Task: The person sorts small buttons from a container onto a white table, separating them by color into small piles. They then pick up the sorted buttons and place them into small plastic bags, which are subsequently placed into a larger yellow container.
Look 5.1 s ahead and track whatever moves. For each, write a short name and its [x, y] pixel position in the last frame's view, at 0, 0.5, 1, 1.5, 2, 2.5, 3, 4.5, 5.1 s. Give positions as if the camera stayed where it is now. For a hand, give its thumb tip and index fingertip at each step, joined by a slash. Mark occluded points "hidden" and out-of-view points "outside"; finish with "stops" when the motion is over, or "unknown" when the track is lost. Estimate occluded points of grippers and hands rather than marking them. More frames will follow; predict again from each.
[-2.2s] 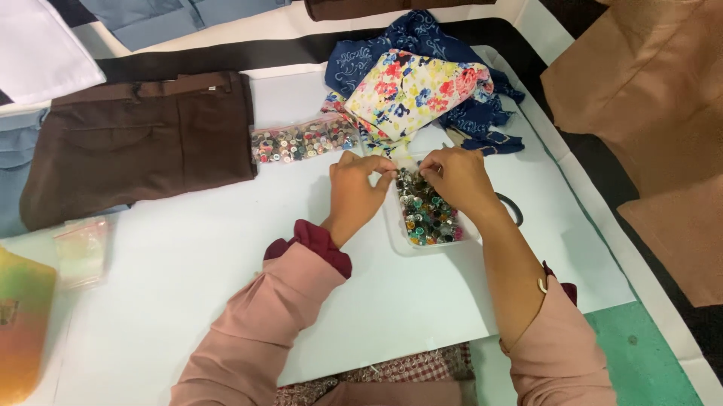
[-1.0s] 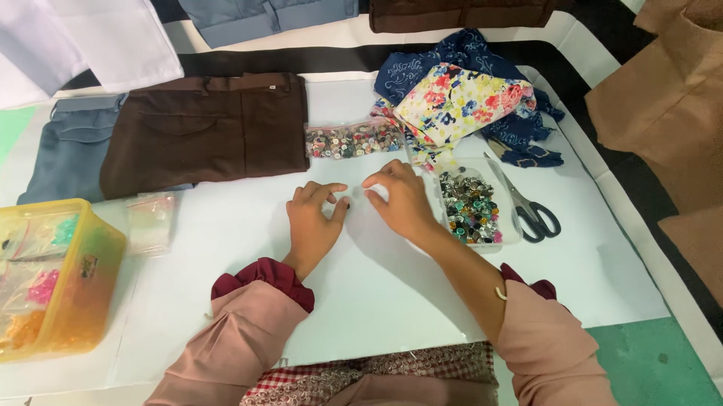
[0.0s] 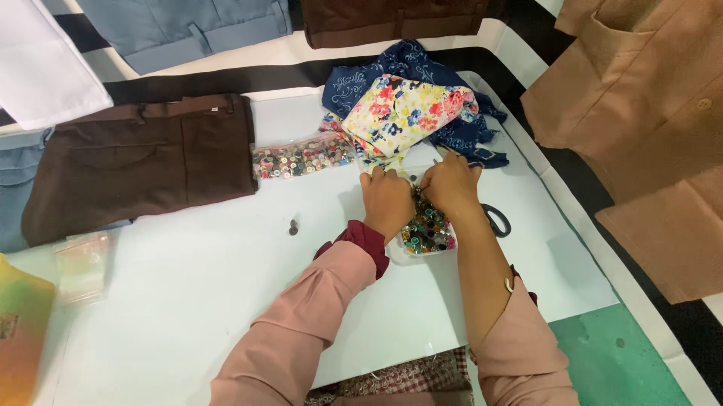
dark brown button: hidden hidden [292, 208] [286, 235] [285, 235] [285, 235] [285, 235] [285, 235] hidden
left hand: [402, 193]/[403, 197] [404, 192]/[404, 195] [288, 212]/[286, 211] [276, 242]/[279, 241] [277, 232]/[278, 223] [372, 218]/[375, 209] [411, 205]/[412, 206] [413, 202]/[418, 200] [308, 208]/[309, 203]
right hand: [429, 186]/[427, 191] [427, 187]/[424, 191] [377, 178]/[377, 179] [309, 227]/[310, 228] [313, 225]/[310, 219] [445, 188]/[444, 186] [434, 192]/[423, 201] [452, 188]/[447, 194] [429, 174]/[425, 183]

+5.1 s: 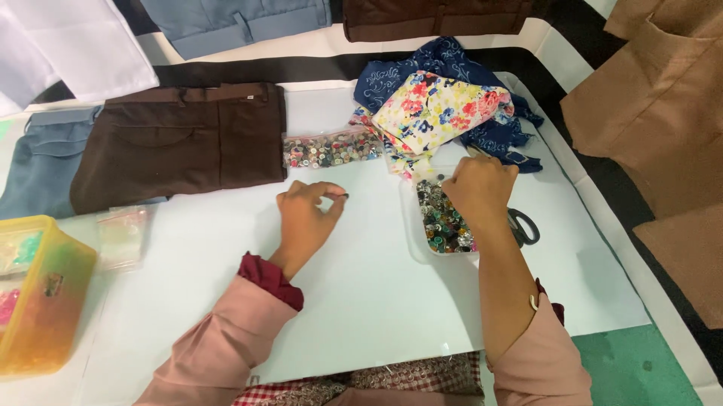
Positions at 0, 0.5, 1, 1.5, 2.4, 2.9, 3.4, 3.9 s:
dark brown button: [346, 195] [311, 224] [309, 223] hidden hidden hidden hidden hidden
left hand: [340, 201]/[341, 196] [306, 230]/[309, 224] [309, 229]/[317, 216] [307, 229]/[309, 213] [307, 229]/[311, 226] [303, 219]/[309, 208] [360, 202]/[362, 192] [434, 207]/[438, 205]
right hand: [464, 176]/[460, 185] [336, 225]/[336, 223] [334, 226]/[323, 216] [335, 225]/[322, 209] [343, 222]/[332, 219] [349, 216]/[330, 206] [479, 173]/[476, 171] [454, 202]/[454, 203]

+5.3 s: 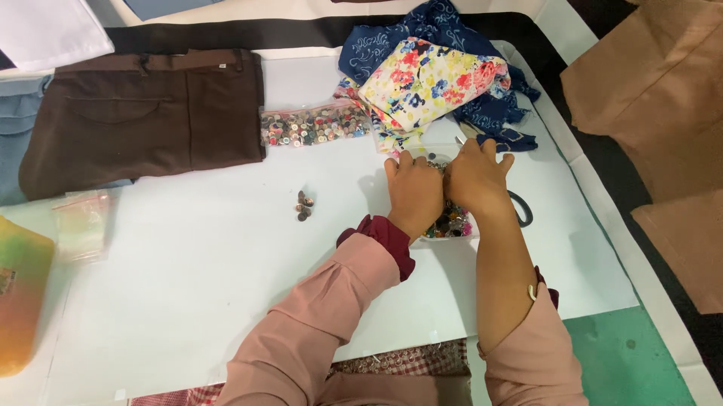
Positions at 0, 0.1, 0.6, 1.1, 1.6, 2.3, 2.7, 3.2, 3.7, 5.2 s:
small clear zip bag: [82, 226] [82, 226] [82, 226] [82, 226] [82, 226] [82, 226] [82, 226] [82, 226] [84, 232] [197, 152]
left hand: [427, 183]/[430, 190] [426, 185]/[429, 191] [419, 172]/[419, 169] [290, 230]/[292, 220] [291, 225]/[295, 214] [212, 224]/[211, 208] [88, 269]/[55, 228] [73, 265]/[48, 236] [74, 268]/[48, 238] [164, 154]/[169, 154]
right hand: [457, 179]/[460, 169] [457, 178]/[461, 168] [443, 160]/[445, 166] [320, 221]/[321, 219] [324, 218]/[314, 210] [299, 212]/[282, 202] [145, 252]/[126, 245] [111, 248]/[113, 252] [91, 243]/[102, 245] [239, 159]/[236, 157]

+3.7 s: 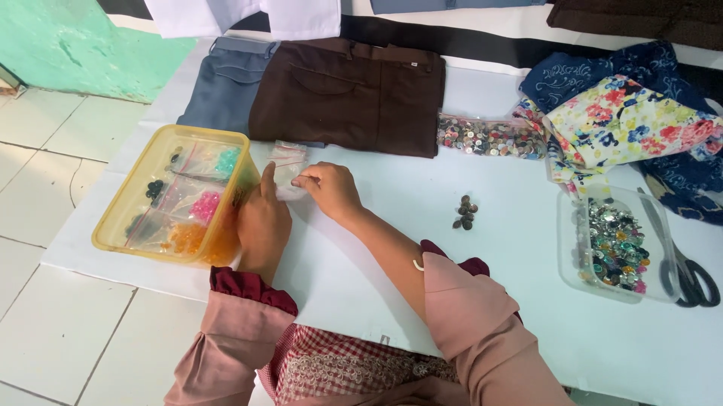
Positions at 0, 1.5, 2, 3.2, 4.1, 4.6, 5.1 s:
small clear zip bag: [289, 171] [419, 132] [432, 170] [439, 167] [436, 174] [439, 177] [432, 176]
left hand: [274, 198]/[268, 167] [410, 127]/[408, 127] [435, 168]/[431, 170] [451, 178]/[443, 150] [454, 184]/[447, 152] [458, 188]/[449, 155] [452, 183]/[442, 154]
right hand: [296, 181]/[301, 186] [452, 148]/[449, 145] [448, 168]/[445, 164] [485, 198]/[471, 185] [478, 199]/[470, 193] [459, 172]/[454, 163] [461, 195]/[462, 191]

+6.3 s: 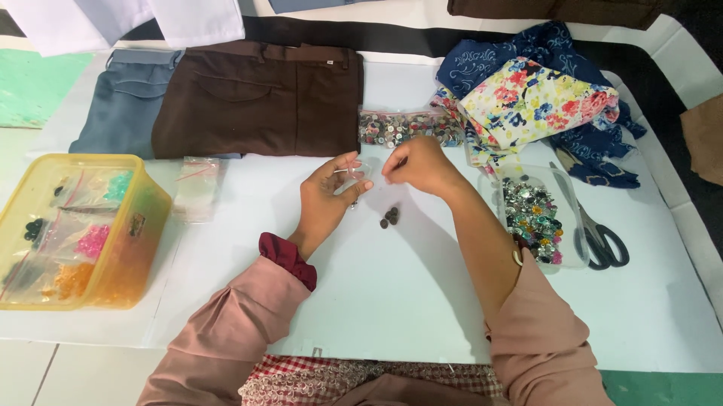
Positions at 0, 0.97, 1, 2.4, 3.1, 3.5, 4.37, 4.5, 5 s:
small clear zip bag: [350, 179] [353, 182] [353, 182] [350, 183] [355, 181] [356, 179] [355, 177] [347, 174] [269, 226]
dark brown button: [384, 223] [384, 223] [384, 223] [383, 221] [363, 163] hidden hidden hidden hidden
left hand: [373, 188]/[359, 155] [375, 188]/[361, 156] [375, 188]/[361, 155] [372, 186]/[355, 156] [378, 189]/[361, 157] [378, 190]/[359, 154] [344, 180]/[346, 175] [334, 179]/[336, 173] [260, 216]/[252, 217]
right hand: [389, 182]/[384, 176] [393, 217]/[384, 214] [393, 217]/[384, 215] [391, 230]/[382, 223] [369, 168]/[365, 157] [361, 184]/[364, 181] [349, 199]/[351, 163] [341, 199]/[344, 163] [270, 251]/[272, 238]

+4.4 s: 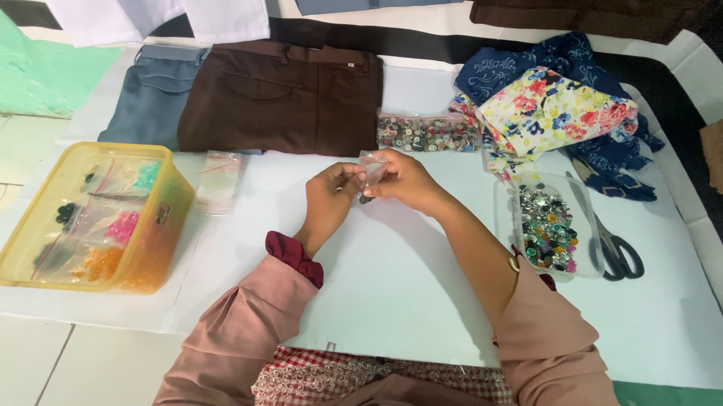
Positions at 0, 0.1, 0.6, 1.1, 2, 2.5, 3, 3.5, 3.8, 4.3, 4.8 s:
small clear zip bag: [371, 175] [363, 171] [288, 217] [132, 209] [93, 177] [93, 177] hidden hidden hidden hidden hidden
left hand: [360, 177]/[362, 172] [351, 175]/[353, 170] [280, 206]/[272, 207] [132, 232]/[107, 222] [37, 181]/[66, 168] [263, 165]/[275, 162] [508, 223]/[515, 219] [525, 204]/[524, 207] [528, 209]/[527, 208] [531, 210]/[529, 205] [537, 206]/[537, 206]
right hand: [364, 196]/[367, 161] [357, 195]/[361, 161] [287, 240]/[290, 229] [122, 213]/[114, 201] [140, 160]/[111, 160] [351, 177]/[341, 169] [567, 197]/[557, 184] [545, 213]/[543, 208] [553, 201]/[553, 198] [553, 197]/[554, 195] [558, 201]/[557, 197]

